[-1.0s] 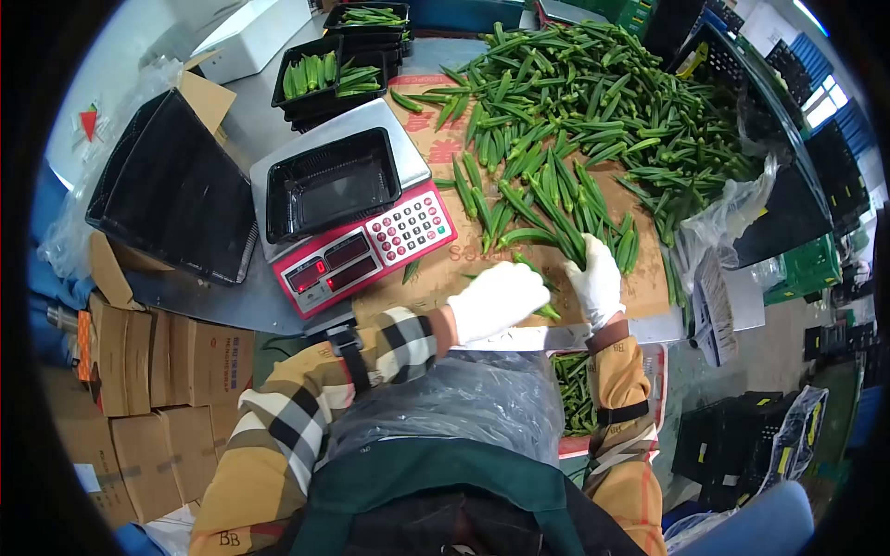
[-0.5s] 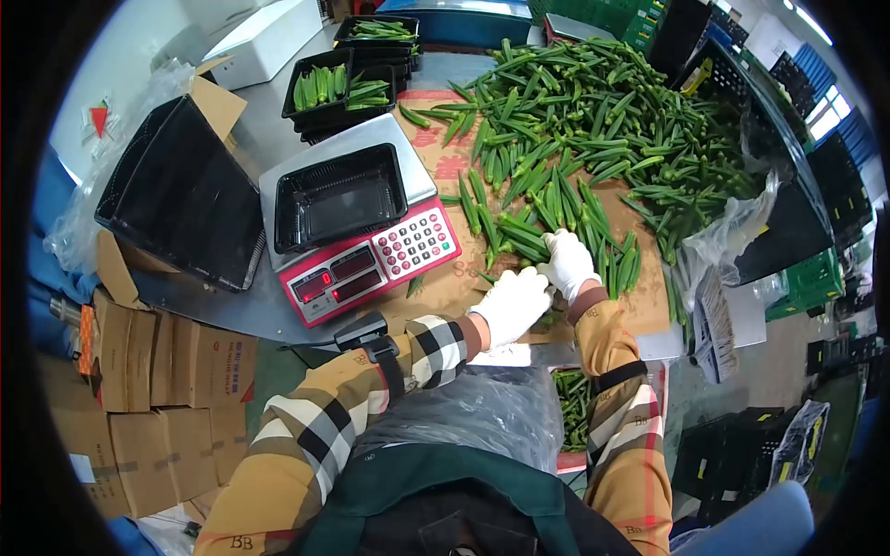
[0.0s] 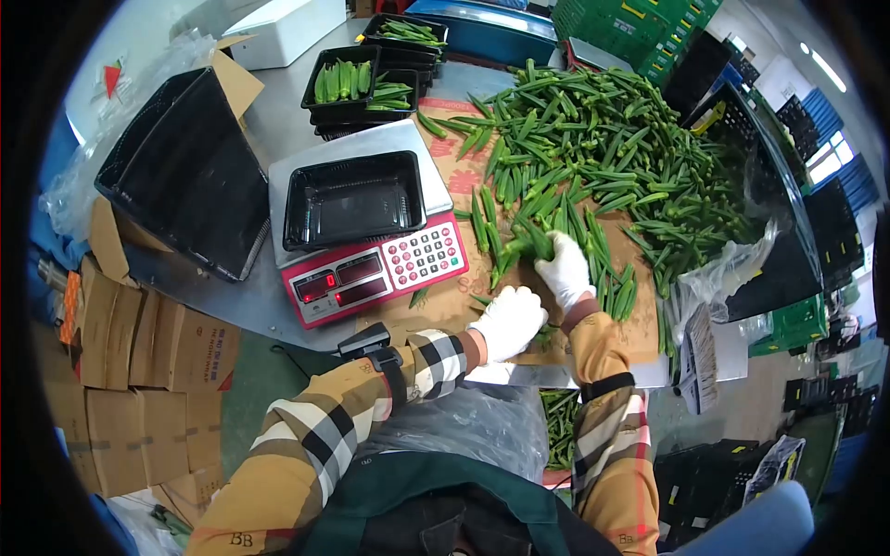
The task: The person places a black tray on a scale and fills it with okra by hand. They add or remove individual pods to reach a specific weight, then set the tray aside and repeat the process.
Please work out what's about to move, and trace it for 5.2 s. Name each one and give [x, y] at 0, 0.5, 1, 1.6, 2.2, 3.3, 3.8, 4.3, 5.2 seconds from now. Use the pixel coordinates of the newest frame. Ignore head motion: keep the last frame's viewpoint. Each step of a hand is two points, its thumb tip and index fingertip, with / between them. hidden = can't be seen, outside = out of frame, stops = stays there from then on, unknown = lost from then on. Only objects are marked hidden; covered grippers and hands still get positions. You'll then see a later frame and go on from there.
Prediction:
bunch of okra pods: [515, 313] [470, 280] [398, 129] [343, 187] stops
bunch of okra pods: [531, 242] [524, 274] [380, 186] [358, 210] stops
okra pod: hidden hidden hidden [552, 241] [548, 236] [349, 226] stops
okra pod: hidden hidden hidden [500, 247] [500, 247] [503, 246] [392, 203] [375, 217] [375, 217]
left hand: [527, 328]/[529, 323] [475, 259]/[485, 254] [403, 142]/[408, 141] [431, 350]/[437, 327] [450, 341]/[453, 318] stops
right hand: [537, 260]/[547, 235] [511, 292]/[506, 284] [364, 173]/[363, 168] [558, 268]/[567, 248] [549, 253]/[550, 248] [504, 258]/[510, 252] [424, 208]/[435, 178] [501, 259]/[511, 239] [505, 208]/[515, 190]

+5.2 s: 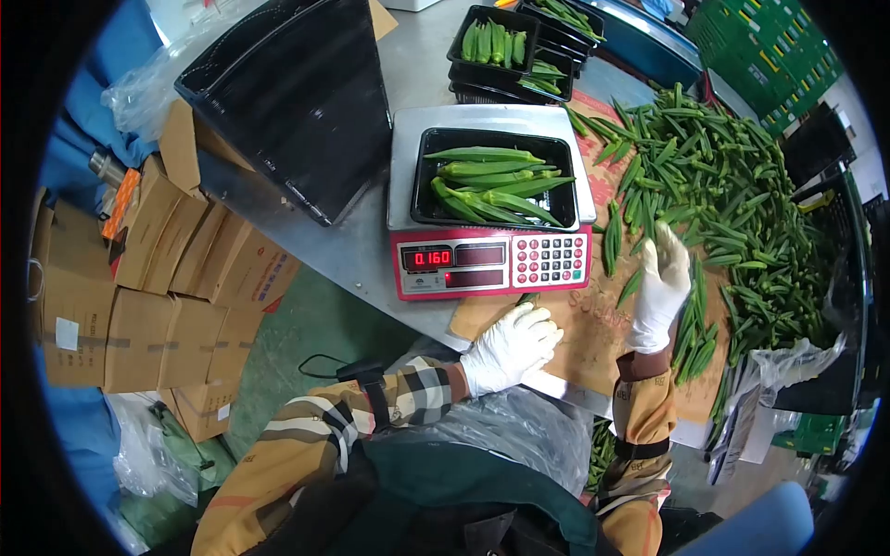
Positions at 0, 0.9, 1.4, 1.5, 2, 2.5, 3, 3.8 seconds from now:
left hand: [547, 356]/[556, 334] [541, 361]/[554, 341] [544, 357]/[557, 336] [546, 357]/[559, 334] [547, 357]/[559, 336] [548, 356]/[558, 335] [547, 355]/[559, 334] [439, 148]/[425, 162]
right hand: [648, 243]/[661, 227] [611, 313]/[616, 299] stops

